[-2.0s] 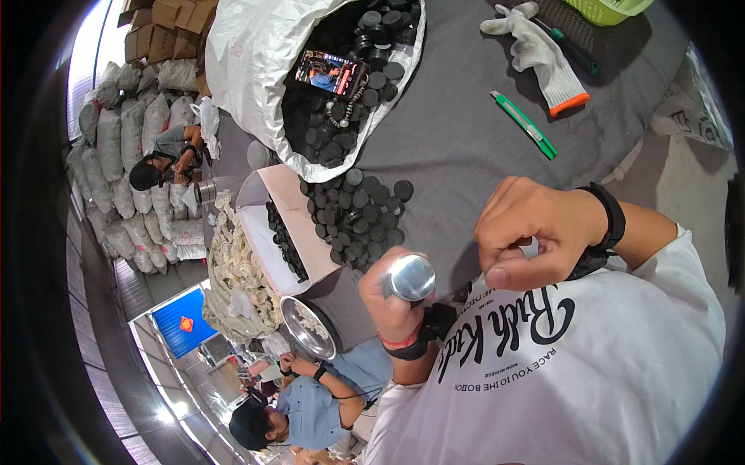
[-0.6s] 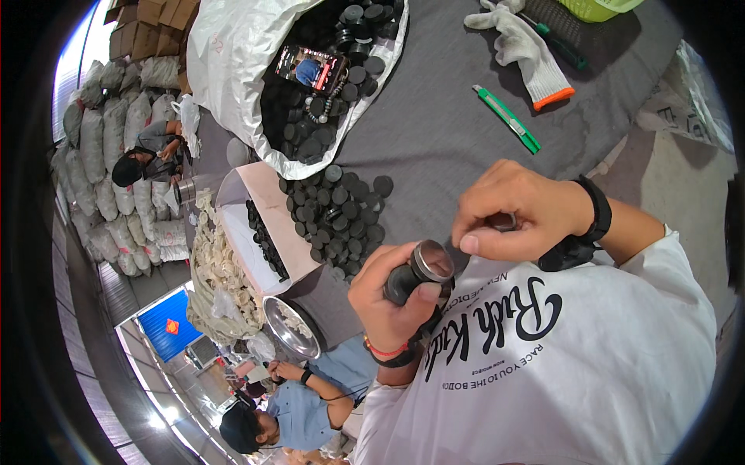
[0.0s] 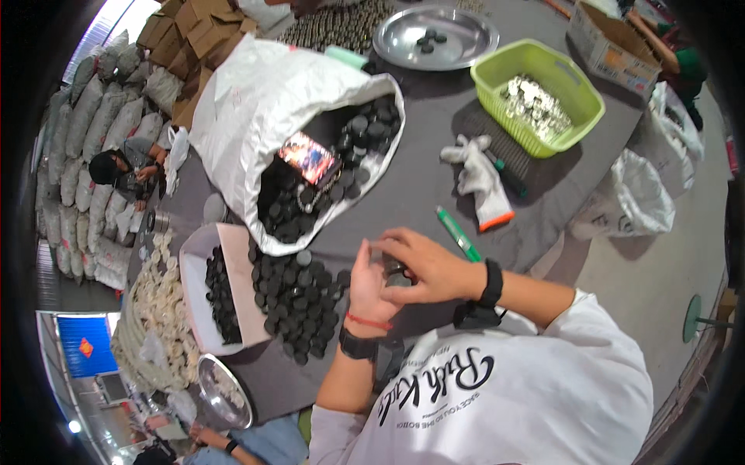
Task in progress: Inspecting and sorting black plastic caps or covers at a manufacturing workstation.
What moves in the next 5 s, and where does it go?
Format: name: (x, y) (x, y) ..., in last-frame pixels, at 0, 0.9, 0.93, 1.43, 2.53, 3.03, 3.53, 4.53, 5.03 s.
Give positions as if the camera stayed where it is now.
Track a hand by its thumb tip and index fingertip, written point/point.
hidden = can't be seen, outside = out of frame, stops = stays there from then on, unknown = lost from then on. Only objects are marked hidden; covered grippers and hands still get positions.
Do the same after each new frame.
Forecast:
handful of black caps: (398, 273) (445, 122) (444, 110) (432, 37) stops
green utility knife: (459, 235) (459, 235) (459, 235) (459, 235) (459, 235) (459, 235) (459, 235) (423, 221) (411, 203)
left hand: (368, 239)/(399, 237) (368, 237)/(396, 225) (360, 246)/(386, 234) (353, 287)/(369, 280) (391, 356)/(382, 329) (392, 367)/(387, 342) (382, 350)/(372, 332) (362, 307)/(302, 291) (362, 332)/(330, 322)
right hand: (391, 296)/(378, 244) (451, 102)/(440, 109) (452, 91)/(442, 97) (445, 89)/(429, 95) (423, 304)/(415, 295) (396, 307)/(389, 301) (424, 334)/(413, 323) (449, 239)/(442, 221) (505, 185)/(512, 164)

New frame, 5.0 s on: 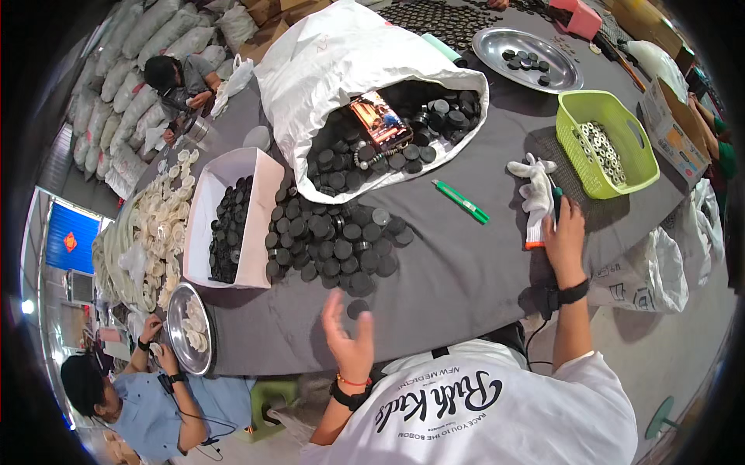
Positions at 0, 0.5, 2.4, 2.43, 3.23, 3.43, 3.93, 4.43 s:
pair of black caps: hidden hidden hidden hidden hidden hidden (451, 173) (440, 214)
left hand: (373, 313)/(342, 291) outside (470, 273)/(481, 266) (471, 274)/(482, 267) (468, 269)/(480, 262) (469, 268)/(480, 262) (464, 270)/(472, 261) (443, 274)/(437, 255)
right hand: (551, 216)/(564, 198) (551, 204)/(561, 187) (456, 139)/(451, 104) (455, 137)/(449, 102) (456, 145)/(452, 121) (454, 143)/(450, 120) (453, 188)/(451, 171) (485, 277)/(489, 234)

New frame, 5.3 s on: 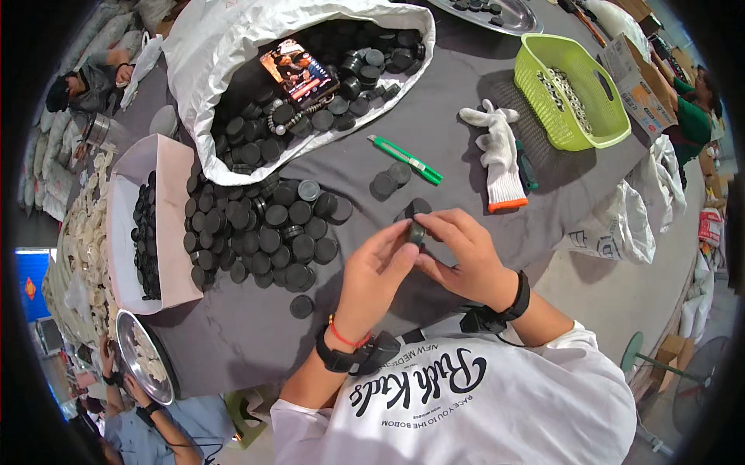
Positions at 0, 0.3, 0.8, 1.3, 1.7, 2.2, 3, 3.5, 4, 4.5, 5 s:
round black cap: (416, 235) (398, 281) (400, 289) (411, 291) (389, 270) (390, 275) hidden hidden hidden hidden hidden
round black cap: hidden (443, 224) (443, 224) (443, 224) (443, 224) (443, 224) (410, 275) (382, 252) (379, 262) (378, 272) (391, 282)
left hand: (411, 246)/(409, 221) (401, 299)/(389, 270) (404, 308)/(389, 277) (408, 306)/(403, 277) (389, 289)/(372, 265) (384, 291)/(370, 266) (411, 295)/(404, 266) (378, 267)/(373, 235) (376, 280)/(371, 249) (380, 290)/(368, 259) (391, 300)/(375, 269)
right hand: (418, 262)/(421, 219) (414, 301)/(393, 267) (426, 286)/(409, 243) (417, 304)/(398, 272) (409, 295)/(404, 264) (423, 270)/(408, 241) (428, 301)/(410, 251) (429, 254)/(418, 239) (394, 272)/(390, 236) (405, 285)/(392, 244) (424, 278)/(407, 247)

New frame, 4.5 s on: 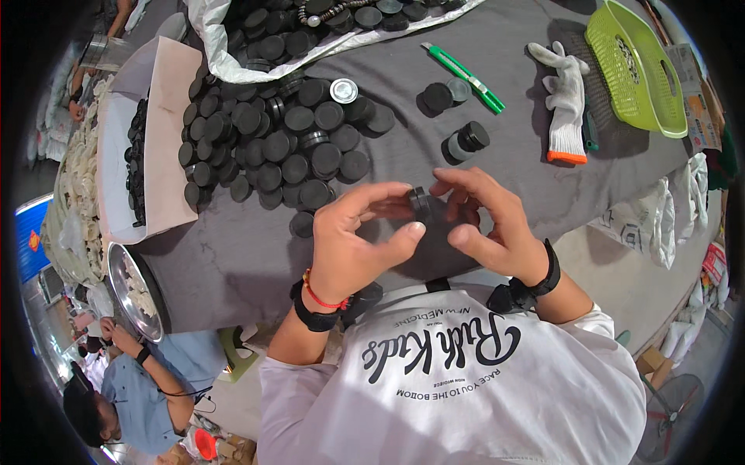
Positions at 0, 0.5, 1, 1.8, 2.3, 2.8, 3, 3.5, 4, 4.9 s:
round black cap: (420, 206) (434, 220) (437, 218) (426, 216) (412, 227) (399, 237) (394, 241) (390, 249) (398, 250) hidden
round black cap: (473, 136) (473, 136) (473, 136) (473, 136) (476, 149) (438, 212) (444, 226) (439, 231) (450, 246) (440, 225)
left hand: (415, 228)/(406, 187) (428, 243)/(414, 201) (434, 240)/(420, 206) (417, 235)/(408, 205) (430, 214)/(436, 210) (426, 215)/(425, 202) (438, 239)/(431, 208) (435, 249)/(425, 216) (442, 250)/(437, 227) (439, 243)/(429, 221)
right hand: (447, 227)/(441, 174) (467, 221)/(455, 180) (435, 235)/(446, 210) (469, 201)/(461, 167) (472, 165)/(483, 130) (437, 240)/(434, 187) (448, 256)/(433, 205) (469, 224)/(445, 183) (458, 265)/(440, 221) (472, 217)/(455, 170)

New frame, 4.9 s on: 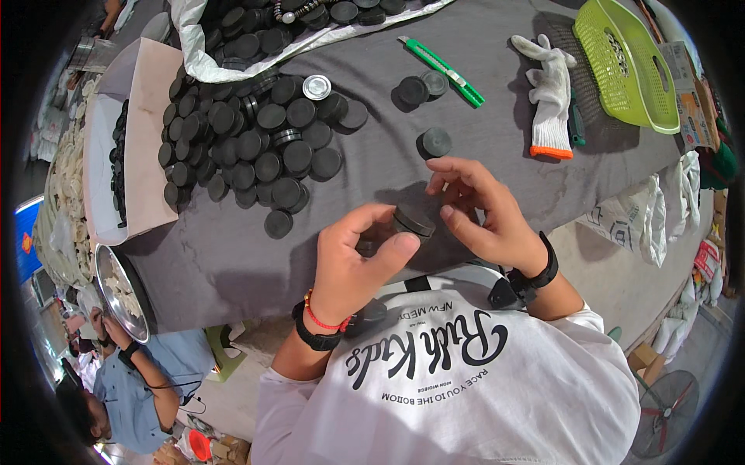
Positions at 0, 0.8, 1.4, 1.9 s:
round black cap: (435, 142) (437, 143) (430, 219) (421, 226)
left hand: (412, 241)/(404, 218) (382, 210)/(393, 228) (425, 236)/(417, 213) (409, 239)/(407, 220)
right hand: (450, 214)/(431, 165) (436, 162)/(440, 131) (445, 254)/(423, 192) (450, 224)/(427, 173)

